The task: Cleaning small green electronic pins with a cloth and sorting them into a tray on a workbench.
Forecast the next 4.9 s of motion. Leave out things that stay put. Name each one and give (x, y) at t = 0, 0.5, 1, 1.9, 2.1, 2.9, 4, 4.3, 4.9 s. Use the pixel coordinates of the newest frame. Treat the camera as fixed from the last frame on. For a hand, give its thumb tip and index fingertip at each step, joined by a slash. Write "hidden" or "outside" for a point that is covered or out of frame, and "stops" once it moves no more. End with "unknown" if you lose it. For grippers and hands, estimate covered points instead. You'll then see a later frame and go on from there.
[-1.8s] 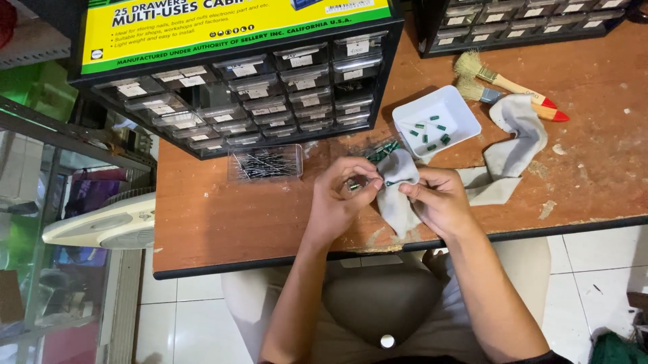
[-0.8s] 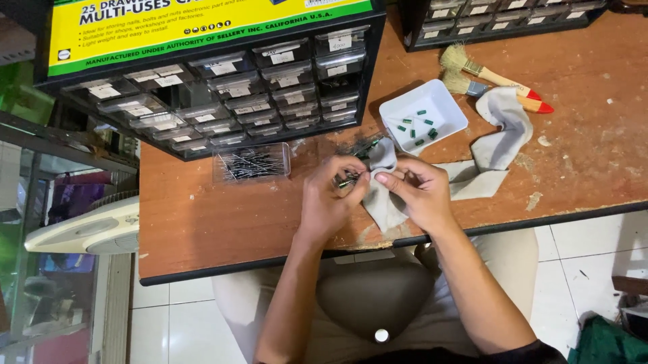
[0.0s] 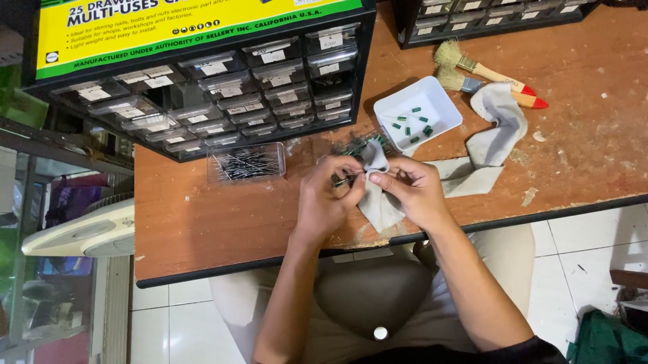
long grey cloth: (380, 197) (377, 198) (377, 198) (387, 180) (397, 183) (385, 184) (371, 189) stops
left hand: (363, 176)/(360, 167) (365, 174)/(361, 162) (368, 176)/(364, 164) (363, 176)/(361, 169) (387, 138)/(382, 133) (338, 165)/(339, 163) (324, 168)/(328, 170) (326, 174)/(332, 180) (324, 166)/(333, 174)
right hand: (375, 179)/(374, 169) (369, 177)/(374, 172) (374, 170)/(375, 171) (394, 160)/(393, 160) (409, 166)/(407, 165) (398, 161)/(399, 162) (377, 164)/(378, 165) stops

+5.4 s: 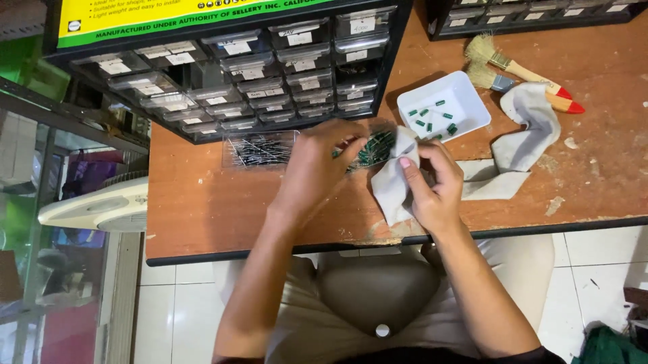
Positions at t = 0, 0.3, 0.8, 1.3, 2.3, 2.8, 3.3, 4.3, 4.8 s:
long grey cloth: (393, 184) (411, 173) (406, 178) (399, 184) (403, 175) (403, 168) (401, 175) (400, 183) (405, 188)
small green electronic pin: hidden hidden (403, 152) (400, 160) (394, 146) (395, 150) (398, 154) (396, 166) (398, 174)
bunch of green electronic pins: (338, 152) hidden hidden hidden hidden (358, 169) (365, 167) hidden hidden
left hand: (363, 146)/(369, 137) (368, 142)/(372, 129) (400, 157)/(398, 142) (396, 159)/(395, 145) (389, 150)/(388, 142) (387, 154)/(389, 155) (389, 159)/(391, 156) (385, 166)/(387, 164) (393, 179)/(395, 178)
right hand: (405, 157)/(406, 156) (433, 150)/(432, 144) (410, 158)/(407, 145) (400, 167)/(405, 154) (402, 149)/(403, 146) (418, 152)/(412, 148) (408, 155)/(408, 153) (402, 173)/(405, 164) (406, 176)/(407, 162)

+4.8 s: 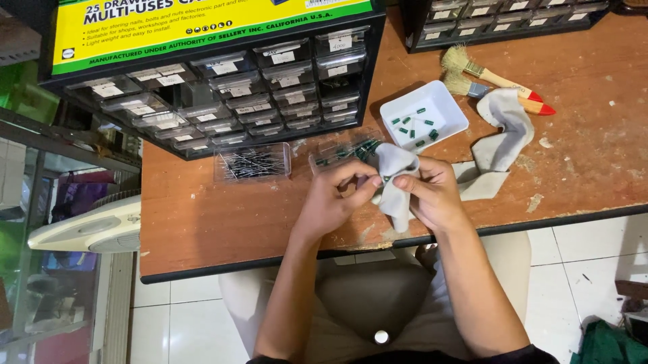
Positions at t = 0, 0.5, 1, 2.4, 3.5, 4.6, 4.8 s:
long grey cloth: (395, 192) (389, 189) (390, 188) (387, 190) (382, 195) (391, 179) (400, 172)
small green electronic pin: (387, 179) (381, 168) (380, 166) (378, 166) (381, 169) (375, 158) (375, 160)
bunch of green electronic pins: hidden hidden hidden (344, 177) hidden (351, 165) (335, 167)
left hand: (382, 184)/(383, 182) (374, 171)/(375, 172) (374, 171)/(373, 173) (369, 170)/(367, 173) (375, 168)/(372, 163) (364, 166)/(366, 157) (355, 161)/(358, 153)
right hand: (395, 181)/(395, 167) (385, 173)/(391, 166) (388, 170)/(393, 163) (385, 171)/(389, 171) (374, 170)/(377, 172) (399, 162)/(402, 154) (412, 150)/(414, 141)

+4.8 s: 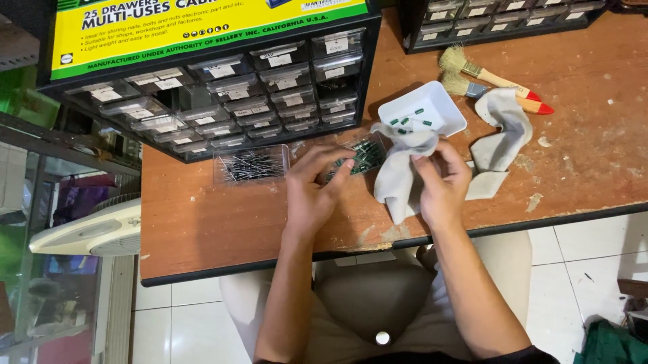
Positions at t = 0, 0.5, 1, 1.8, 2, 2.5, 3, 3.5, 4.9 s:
long grey cloth: (398, 174) (378, 194) (381, 189) (419, 172) (402, 177) (388, 179) (383, 185) (381, 190) (378, 196)
small green electronic pin: (372, 162) (372, 169) (372, 168) (410, 121) hidden hidden hidden hidden hidden
bunch of green electronic pins: (332, 169) (345, 179) hidden hidden hidden (339, 177) (340, 176) (341, 176) hidden
left hand: (353, 163)/(355, 155) (369, 168)/(367, 162) (369, 173)/(368, 168) (374, 143)/(407, 119) (359, 153)/(377, 126) (370, 165)/(367, 156) (371, 169)/(362, 159) (370, 168)/(362, 163) (329, 195)/(318, 190)
right hand: (409, 152)/(412, 142) (380, 176)/(379, 163) (384, 172)/(385, 162) (446, 147)/(448, 142) (417, 153)/(422, 146) (398, 156)/(398, 149) (388, 165)/(386, 161) (382, 168)/(382, 164) (386, 160)/(382, 162)

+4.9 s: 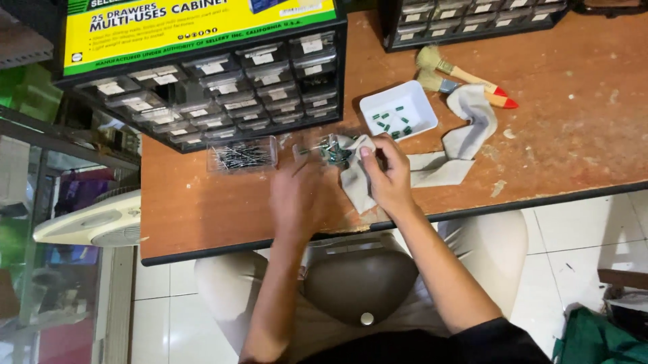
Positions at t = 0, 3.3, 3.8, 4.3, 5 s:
right hand: (364, 147)/(360, 149) (369, 142)/(365, 142) (371, 139)/(366, 141) (370, 140)/(365, 137) (357, 147)/(358, 137)

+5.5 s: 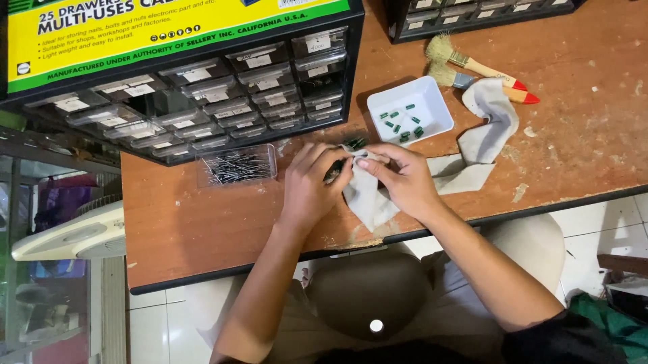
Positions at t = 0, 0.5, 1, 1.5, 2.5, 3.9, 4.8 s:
long grey cloth: (367, 192) (368, 189) (369, 188) (366, 195) (368, 195) (412, 163) (385, 171)
left hand: (348, 157)/(348, 157) (346, 155)/(348, 158) (345, 156)/(343, 154) (351, 161)/(346, 153) (362, 167)/(354, 155) (402, 114)/(399, 111) (342, 169)/(337, 168)
right hand: (360, 162)/(360, 150) (368, 156)/(368, 144) (369, 157)/(365, 149) (363, 166)/(362, 156) (369, 161)/(368, 153) (441, 124)/(443, 123) (366, 126)/(366, 121)

